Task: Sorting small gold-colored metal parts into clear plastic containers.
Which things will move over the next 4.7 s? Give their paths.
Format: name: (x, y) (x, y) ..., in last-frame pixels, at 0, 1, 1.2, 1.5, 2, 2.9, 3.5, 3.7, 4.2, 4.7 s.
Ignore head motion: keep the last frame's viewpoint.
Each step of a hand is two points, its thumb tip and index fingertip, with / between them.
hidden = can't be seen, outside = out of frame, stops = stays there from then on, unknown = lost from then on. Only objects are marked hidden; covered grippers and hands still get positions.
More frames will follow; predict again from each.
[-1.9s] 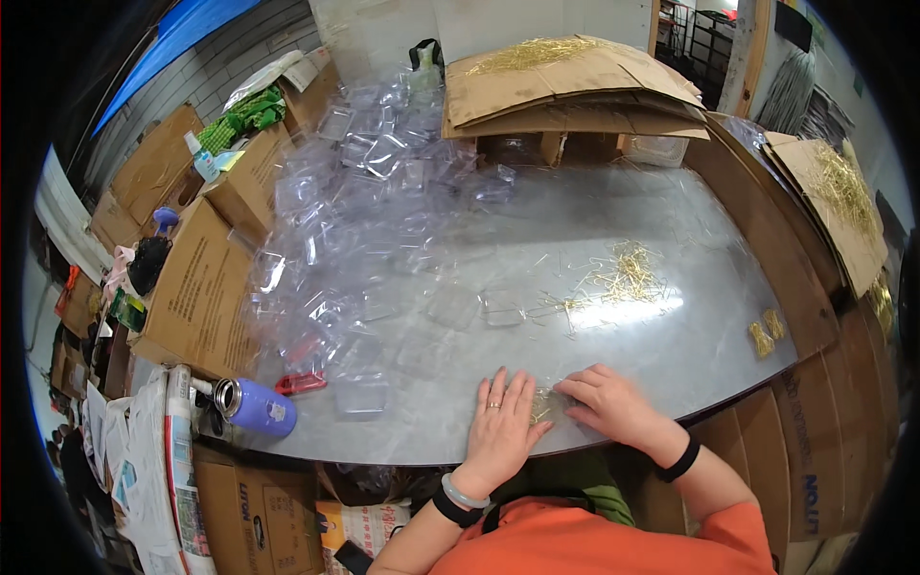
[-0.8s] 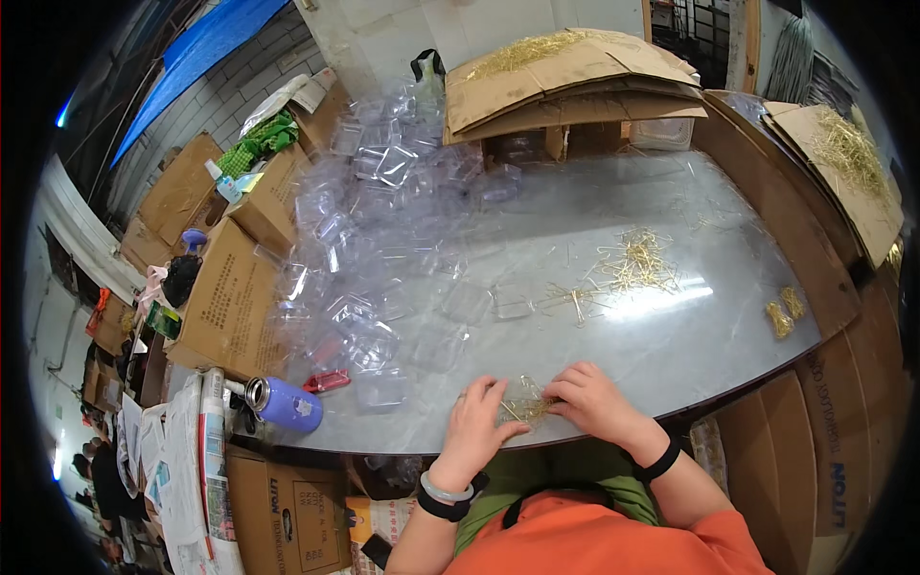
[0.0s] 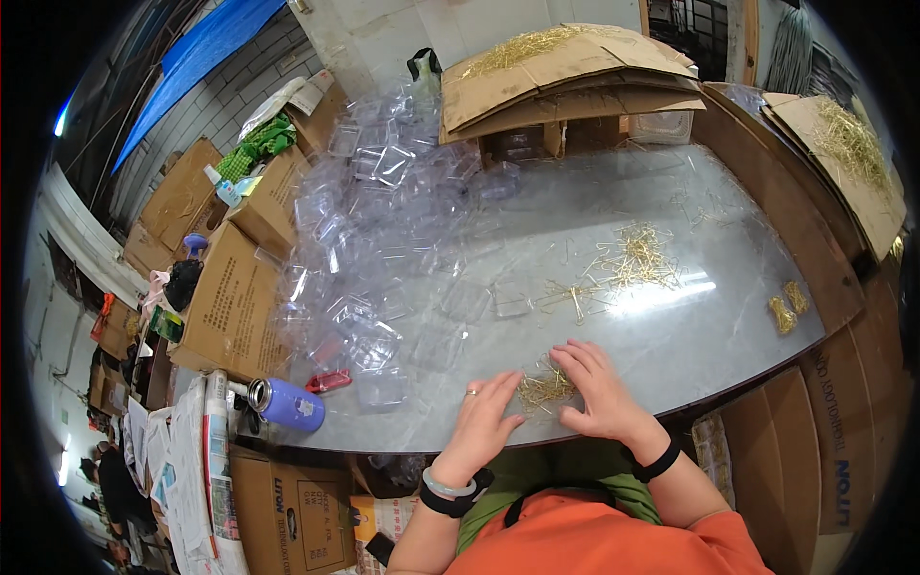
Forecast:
bundle of gold pins: (543, 388) (562, 388) (570, 386) (560, 392) (568, 387) (564, 392) (574, 393) (570, 393) (554, 404) (546, 396)
left hand: (521, 417)/(518, 375) (560, 414)/(547, 368) (565, 409)/(555, 362) (557, 404)/(555, 363) (550, 409)/(552, 365) (549, 404)/(550, 366) (565, 413)/(568, 373) (562, 411)/(559, 367) (556, 413)/(541, 356) (528, 424)/(512, 410)
right hand: (562, 402)/(552, 361) (583, 367)/(577, 347) (589, 365)/(582, 348) (574, 374)/(567, 351) (591, 388)/(589, 369) (584, 380)/(570, 368) (598, 394)/(596, 385) (591, 396)/(586, 370) (559, 408)/(552, 378) (564, 404)/(559, 384)

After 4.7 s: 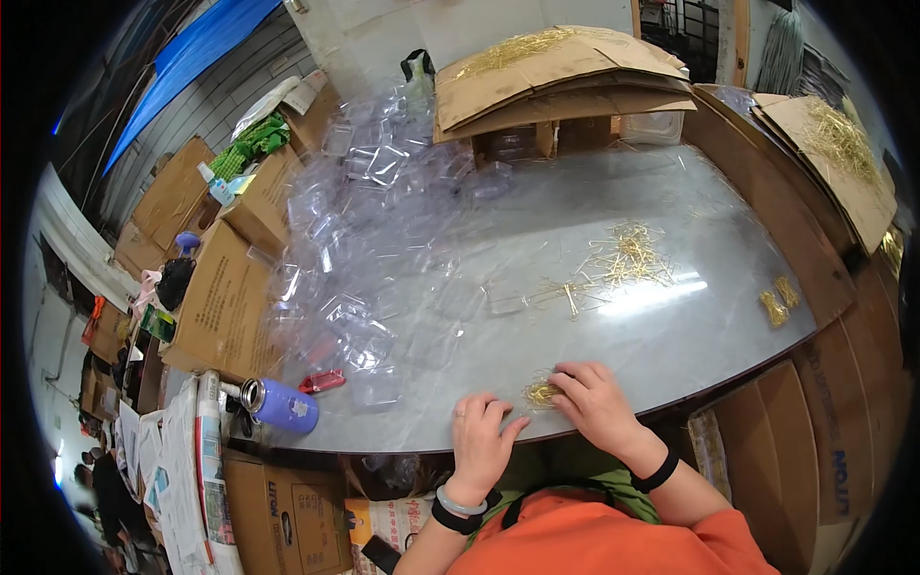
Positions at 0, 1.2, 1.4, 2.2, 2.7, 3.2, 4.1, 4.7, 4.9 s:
bundle of gold pins: (542, 392) (552, 396) (561, 399) stops
small cluster of gold pins: (566, 292) (566, 292) (566, 292) (562, 288) (572, 323) (568, 354) (550, 355) stops
left hand: (525, 421)/(509, 407) (553, 414)/(546, 380) (550, 412)/(554, 384) (555, 412)/(554, 380) (563, 413)/(563, 384) (558, 411)/(554, 375) stops
right hand: (560, 400)/(555, 380) (567, 405)/(563, 379) (559, 410)/(561, 373) (551, 296)/(572, 281) (580, 321)/(579, 314) (592, 340)/(584, 332) (561, 332)/(579, 337) (576, 322)/(576, 314) (583, 344)/(576, 336)

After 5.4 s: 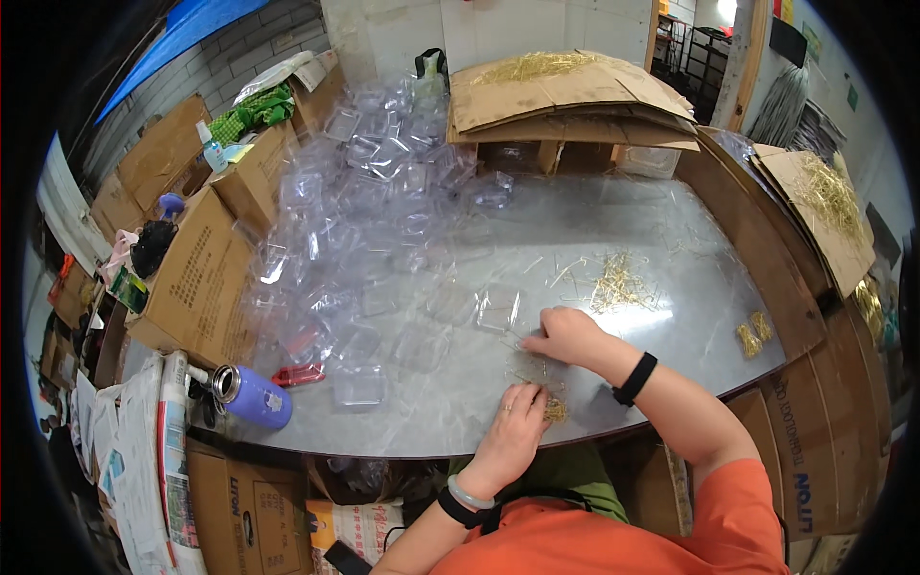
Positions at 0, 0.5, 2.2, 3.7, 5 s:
small cluster of gold pins: (538, 374) (544, 391) hidden hidden hidden
left hand: (544, 425)/(545, 394) (545, 424)/(536, 392) (535, 422)/(532, 382) (526, 419)/(531, 374) (531, 425)/(536, 381)
right hand: (537, 345)/(544, 334) (544, 377)/(536, 374) (538, 423)/(542, 368) (532, 422)/(540, 378) (564, 420)/(563, 365)

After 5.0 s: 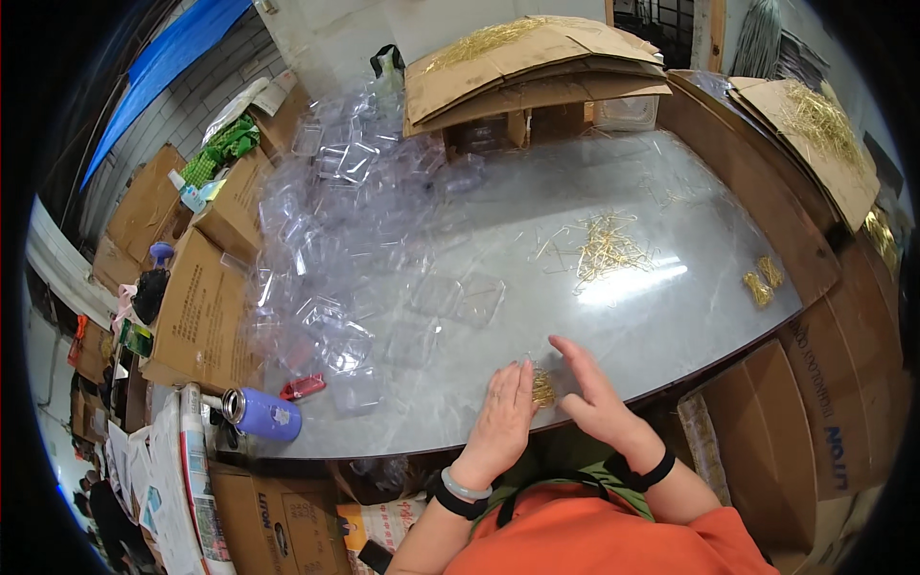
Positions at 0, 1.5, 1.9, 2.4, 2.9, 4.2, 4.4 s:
bundle of gold pins: (542, 388) (525, 386) (523, 390) (524, 395) (508, 442) (524, 392) (527, 393)
clear plastic container: (410, 344) (409, 338) (409, 345) (470, 470) (507, 456) (523, 391) (525, 392)
left hand: (530, 407)/(526, 361) (424, 354)/(397, 335) (442, 355)/(411, 315) (424, 443)/(465, 425) (482, 442)/(519, 435) (529, 413)/(503, 368) (530, 415)/(508, 367)
right hand: (562, 398)/(552, 341) (543, 395)/(531, 366) (547, 395)/(530, 372) (552, 400)/(530, 378) (536, 445)/(511, 423) (559, 371)/(551, 357) (559, 371)/(554, 362)

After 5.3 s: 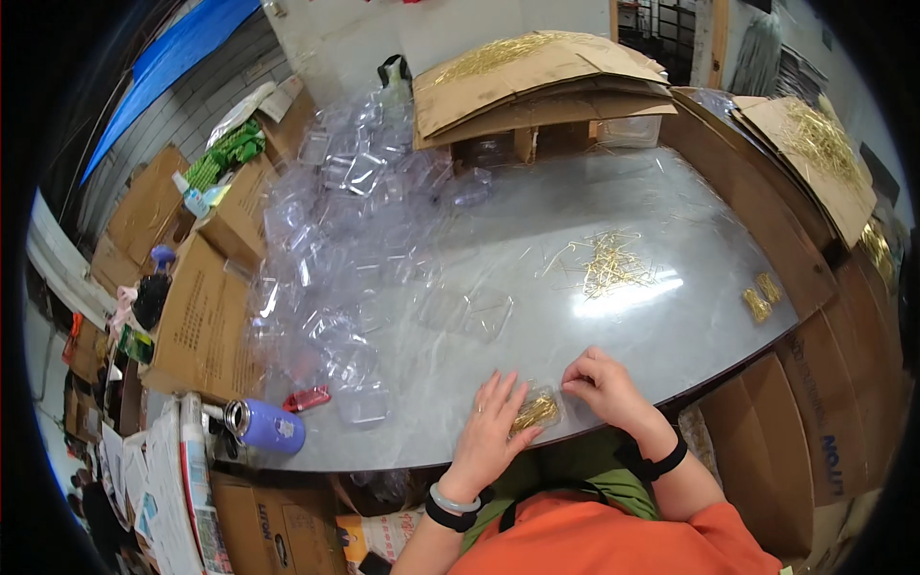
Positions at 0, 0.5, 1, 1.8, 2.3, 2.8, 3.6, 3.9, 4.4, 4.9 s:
bundle of gold pins: (535, 413) (530, 415) (527, 416) (534, 410) (536, 407) (526, 413) (523, 414) (536, 404) (445, 387) (439, 391)
clear plastic container: (536, 411) (531, 413) (527, 414) (534, 408) (536, 407) (525, 412) (523, 414) (536, 404) (445, 387) (439, 391)
loose pile of gold pins: (612, 263) (612, 263) (612, 263) (612, 263) (612, 263) (612, 263) (612, 263) (612, 260) (578, 333) (559, 328)
left hand: (536, 429)/(522, 384) (533, 431)/(517, 399) (532, 432)/(512, 397) (538, 426)/(524, 395) (538, 424)/(522, 398) (529, 436)/(502, 385) (537, 443)/(505, 381) (543, 431)/(517, 386) (485, 415)/(457, 384) (540, 422)/(530, 395)
right hand: (565, 387)/(566, 381) (545, 394)/(541, 385) (552, 390)/(553, 384) (558, 411)/(562, 408) (553, 414)/(553, 390) (526, 427)/(537, 382) (522, 438)/(527, 371) (587, 302)/(595, 266) (570, 412)/(572, 357) (563, 388)/(565, 340)

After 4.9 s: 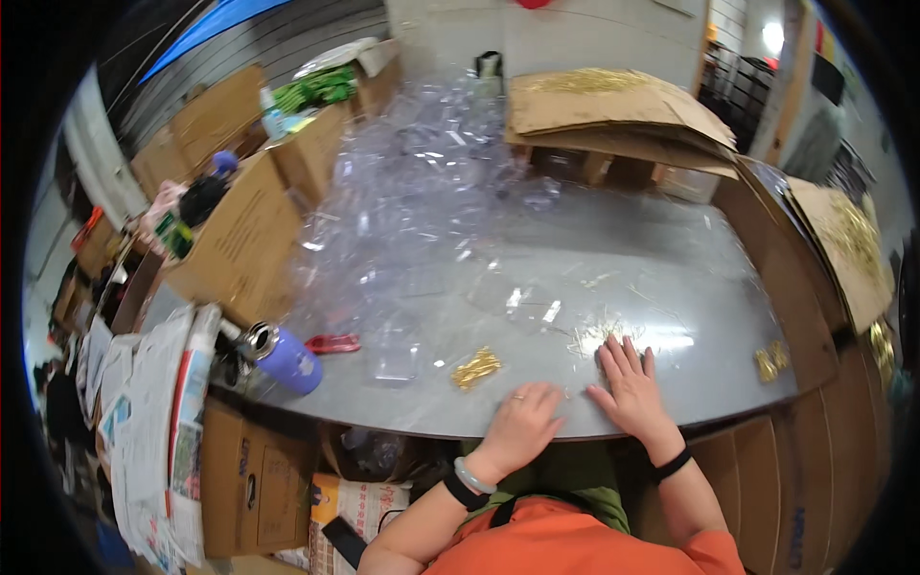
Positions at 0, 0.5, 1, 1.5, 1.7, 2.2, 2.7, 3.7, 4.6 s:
loose pile of gold pins: (598, 339) (610, 340) (617, 336) (624, 334) (611, 340) (602, 347) (594, 345) (581, 382) (586, 394)
left hand: (558, 422)/(557, 394) (556, 421)/(556, 394) (566, 433)/(567, 397) (568, 427)/(561, 384) (568, 427)/(561, 384) (562, 424)/(545, 377) (572, 419)/(573, 372) (577, 419)/(561, 367) (571, 417)/(578, 378)
right hand: (585, 396)/(598, 353) (582, 404)/(592, 361) (585, 400)/(593, 361) (586, 397)/(597, 367) (579, 405)/(586, 374) (576, 409)/(582, 387) (585, 411)/(582, 390) (592, 413)/(583, 385) (586, 407)/(595, 370)

